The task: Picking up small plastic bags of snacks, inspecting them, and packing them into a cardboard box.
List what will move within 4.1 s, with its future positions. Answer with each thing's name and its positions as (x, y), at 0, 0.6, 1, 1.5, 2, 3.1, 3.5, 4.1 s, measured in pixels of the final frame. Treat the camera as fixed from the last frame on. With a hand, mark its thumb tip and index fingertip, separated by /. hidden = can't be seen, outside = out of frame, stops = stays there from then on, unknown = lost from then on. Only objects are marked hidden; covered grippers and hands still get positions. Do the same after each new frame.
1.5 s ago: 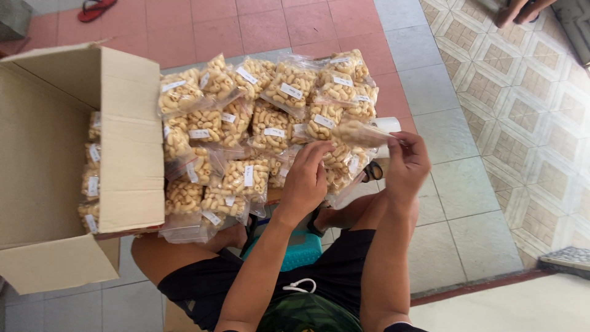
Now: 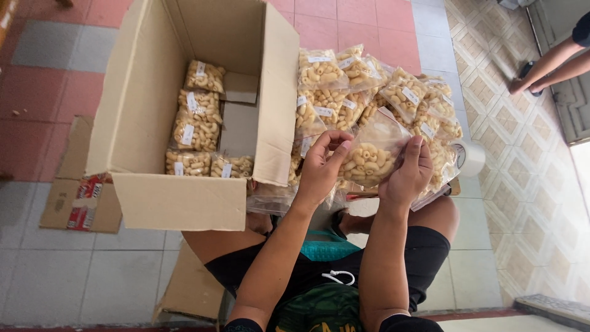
small clear zip bag of macaroni-shaped snacks: (371, 157) (385, 157) (419, 165) (435, 174) (429, 171) (399, 166) (410, 161) (409, 148)
left hand: (347, 142)/(351, 137) (381, 144)/(383, 145) (415, 149)/(418, 151) (445, 162)/(438, 158) (436, 159)/(429, 149) (384, 143)/(386, 143) (386, 135)/(390, 134) (424, 155)/(417, 128)
right hand: (421, 139)/(406, 146) (403, 161)/(408, 140) (424, 158)/(432, 155) (437, 162)/(442, 160) (446, 163)/(448, 157) (421, 160)/(416, 155) (413, 172)/(424, 148) (427, 155)/(418, 148)

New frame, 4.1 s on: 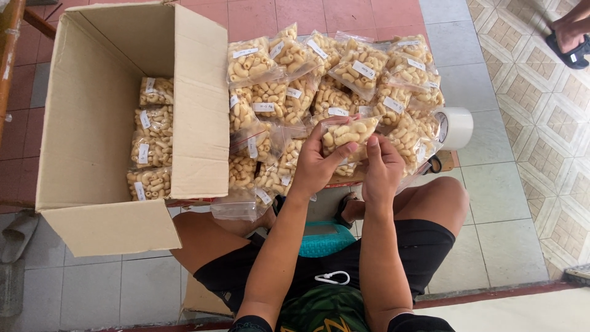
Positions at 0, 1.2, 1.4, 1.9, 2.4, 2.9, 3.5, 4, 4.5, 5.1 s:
small clear zip bag of macaroni-shaped snacks: (348, 136) (380, 146) (363, 140) (350, 143) (347, 150) (337, 148) (373, 133) (354, 141) (320, 144) (279, 66)
left hand: (354, 145)/(345, 114) (370, 157)/(365, 127) (345, 143)/(342, 118) (350, 157)/(335, 132) (351, 164)/(334, 136) (330, 158)/(321, 142) (336, 156)/(331, 140) (351, 161)/(319, 121) (307, 163)/(283, 131) (131, 171)/(109, 149)
right hand: (376, 139)/(369, 132) (412, 142)/(415, 138) (381, 142)/(401, 124) (366, 151)/(377, 133) (353, 150)/(369, 133) (342, 157)/(361, 131) (377, 145)/(390, 135) (359, 153)/(375, 138) (334, 153)/(355, 123) (281, 71)/(301, 49)

